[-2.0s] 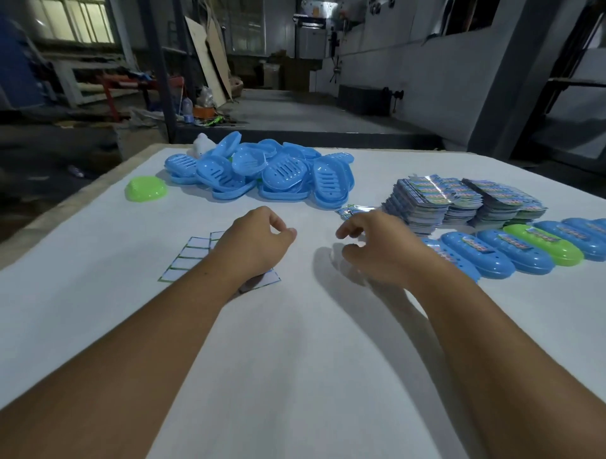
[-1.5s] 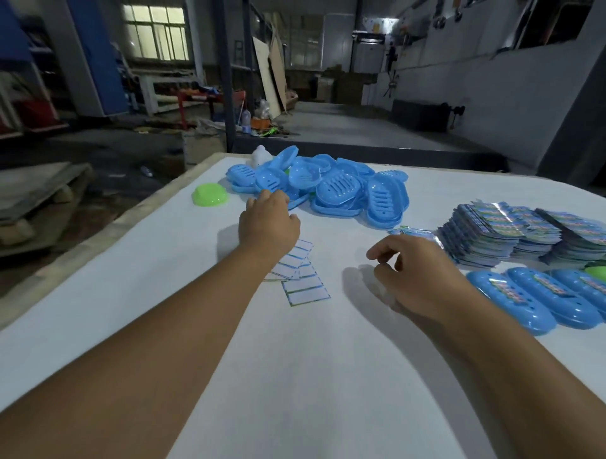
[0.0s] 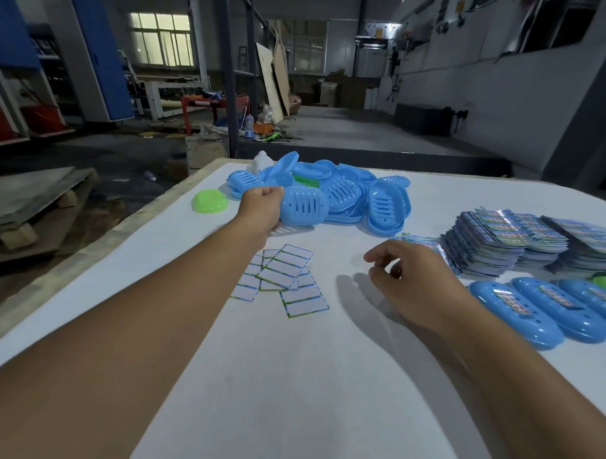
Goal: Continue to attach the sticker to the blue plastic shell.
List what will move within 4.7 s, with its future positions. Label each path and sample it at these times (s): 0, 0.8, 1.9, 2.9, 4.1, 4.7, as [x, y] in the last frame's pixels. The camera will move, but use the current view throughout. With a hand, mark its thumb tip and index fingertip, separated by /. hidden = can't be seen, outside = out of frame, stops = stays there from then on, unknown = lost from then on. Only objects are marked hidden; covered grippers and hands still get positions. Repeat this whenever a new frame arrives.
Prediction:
blue slotted plastic shell: [303, 206] [363, 270] [366, 287] stops
sheet of colorful stickers: [426, 248] [426, 248] [425, 248] [361, 258] [364, 281] [372, 288]
left hand: [280, 185]/[284, 190] [320, 230]/[316, 247] [301, 250]/[284, 244] [349, 238]/[349, 251] [354, 238]/[357, 247] [355, 243]/[358, 251]
right hand: [373, 268]/[364, 261] [350, 287]/[357, 246] [436, 267]/[445, 277] [380, 225]/[398, 224] [363, 242]/[364, 263] [370, 250]/[378, 270]

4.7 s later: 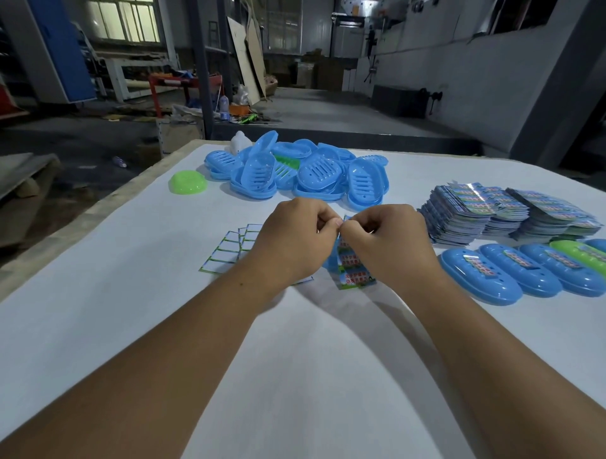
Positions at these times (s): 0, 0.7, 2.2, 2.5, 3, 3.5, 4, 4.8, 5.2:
blue slotted plastic shell: [341, 257] [341, 257] [341, 257] [341, 257] [341, 257] [351, 260] [354, 261] [353, 259] [351, 255]
sheet of colorful stickers: [352, 257] [303, 253] [288, 266] stops
small colorful sticker: hidden [341, 227] [338, 220] [341, 221] [343, 227] [346, 245] [353, 249] stops
left hand: [335, 217]/[338, 225] [289, 218]/[273, 233] [338, 215]/[337, 222] [329, 214]/[326, 228] [331, 217]/[321, 235] [336, 238]/[329, 253] [338, 241]/[326, 253] [346, 233]/[321, 228] [321, 216]/[316, 221]
right hand: [349, 222]/[357, 241] [361, 224]/[370, 241] [345, 221]/[336, 233] [356, 218]/[362, 238] [356, 219]/[367, 239] [358, 238]/[370, 254] [362, 242]/[370, 257] [357, 237]/[380, 237] [328, 263]/[336, 235]

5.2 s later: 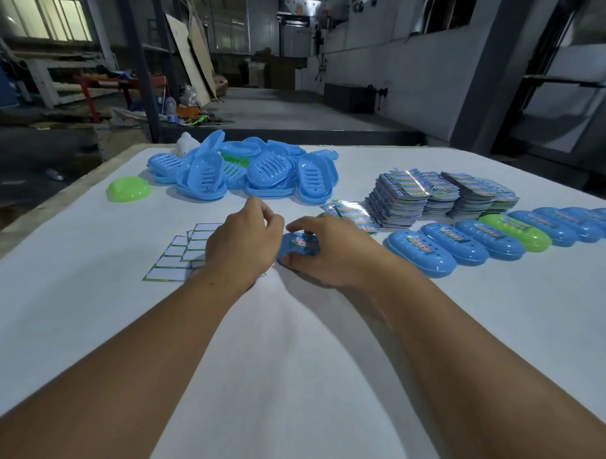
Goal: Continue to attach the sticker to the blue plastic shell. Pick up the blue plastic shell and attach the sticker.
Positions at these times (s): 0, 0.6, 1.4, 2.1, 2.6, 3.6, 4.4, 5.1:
blue slotted plastic shell: [298, 246] [405, 265] [424, 253] stops
blue slotted plastic shell: [205, 174] [205, 174] [204, 171] [198, 160] [292, 226] [296, 246] stops
sheet of colorful stickers: [234, 263] [234, 263] [234, 263] [234, 263] [234, 263] [234, 256] [294, 229] [300, 236]
small colorful sticker: [301, 241] [353, 243] [420, 245] stops
left hand: [270, 211]/[265, 217] [272, 217]/[267, 220] [213, 190]/[205, 181] [200, 157]/[204, 169] [257, 198]/[267, 224] [243, 242]/[220, 204] [273, 217]/[267, 195] [289, 223]/[280, 203]
right hand: [279, 256]/[287, 229] [385, 246]/[392, 230] [320, 228]/[323, 222] [312, 224]/[315, 215] [287, 245]/[286, 199] [290, 256]/[298, 226] [304, 214]/[305, 186] [298, 221]/[301, 236]

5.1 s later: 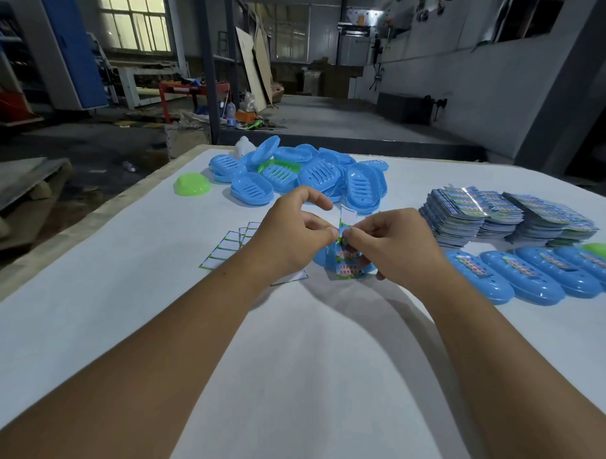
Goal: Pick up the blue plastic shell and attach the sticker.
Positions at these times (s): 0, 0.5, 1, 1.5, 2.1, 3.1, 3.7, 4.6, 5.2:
sheet of colorful stickers: [348, 243] [349, 245] [346, 245] [333, 243] [281, 258] hidden hidden hidden [257, 253]
small colorful sticker: hidden hidden hidden [345, 235] hidden [347, 219] [350, 220] [344, 243] [344, 243]
left hand: [337, 229]/[330, 209] [337, 231]/[329, 216] [335, 230]/[326, 215] [316, 231]/[306, 218] [270, 232]/[259, 221] [343, 211]/[344, 221] [336, 213]/[335, 224] [334, 238]/[324, 250] [334, 239]/[324, 254]
right hand: [345, 229]/[347, 243] [344, 234]/[338, 241] [345, 230]/[339, 238] [364, 236]/[357, 250] [370, 234]/[369, 252] [346, 216]/[345, 236] [368, 221]/[371, 237] [353, 238]/[370, 257] [353, 240]/[366, 258]

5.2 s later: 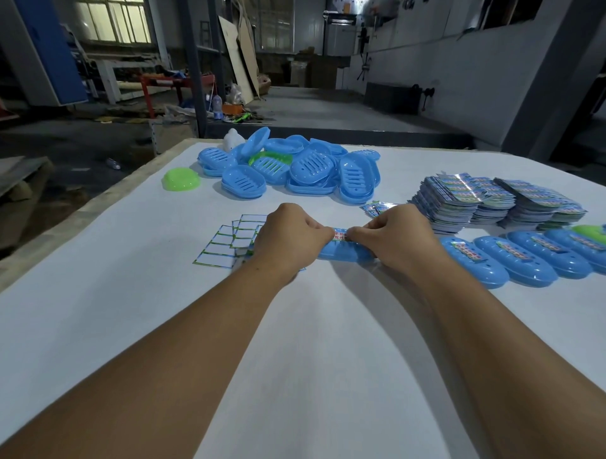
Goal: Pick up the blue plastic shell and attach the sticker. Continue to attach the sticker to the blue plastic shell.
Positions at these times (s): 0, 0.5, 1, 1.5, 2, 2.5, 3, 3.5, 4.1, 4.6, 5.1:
blue slotted plastic shell: [344, 247] [345, 249] [344, 246] [338, 243] [423, 269] [444, 265] [465, 262] stops
blue slotted plastic shell: [243, 181] [243, 181] [243, 181] [243, 181] [243, 181] [243, 181] [246, 178] [245, 184] [244, 186] [288, 182] [324, 224]
left hand: [329, 230]/[320, 246] [336, 226]/[319, 238] [335, 220]/[313, 217] [309, 191]/[304, 201] [315, 206]/[310, 214] [314, 209]/[308, 214] [254, 186]/[250, 177] [250, 185]/[245, 194] [236, 170]/[237, 182] [257, 171]/[267, 181] [293, 198]/[300, 213]
right hand: [349, 231]/[362, 248] [347, 230]/[363, 247] [348, 223]/[377, 247] [325, 249]/[320, 215] [402, 252]/[426, 250] [449, 242]/[435, 225] [343, 234]/[333, 223] [335, 235]/[331, 223] [334, 236]/[330, 225] [334, 227]/[337, 192] [316, 241]/[323, 200]

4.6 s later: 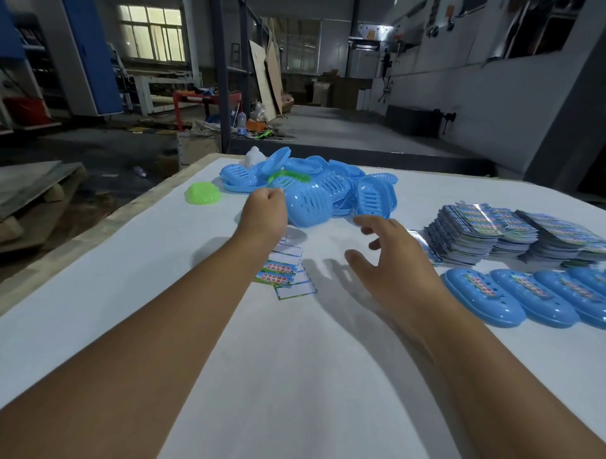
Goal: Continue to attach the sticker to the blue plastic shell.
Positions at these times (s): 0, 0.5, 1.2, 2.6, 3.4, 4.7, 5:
blue slotted plastic shell: [305, 203] [339, 247] [349, 266] stops
sheet of colorful stickers: [279, 265] [279, 265] [290, 262] [357, 238] [355, 249] [344, 237] [318, 233]
left hand: [276, 191]/[285, 201] [309, 219]/[315, 234] [293, 254]/[283, 214] [337, 239]/[333, 215] [345, 237]/[346, 234] [324, 235]/[323, 225] [297, 230]/[291, 224]
right hand: [348, 251]/[353, 216] [329, 264]/[338, 223] [337, 276]/[355, 239] [347, 241]/[356, 257] [346, 242]/[346, 258] [367, 244]/[361, 261] [376, 243]/[373, 260]

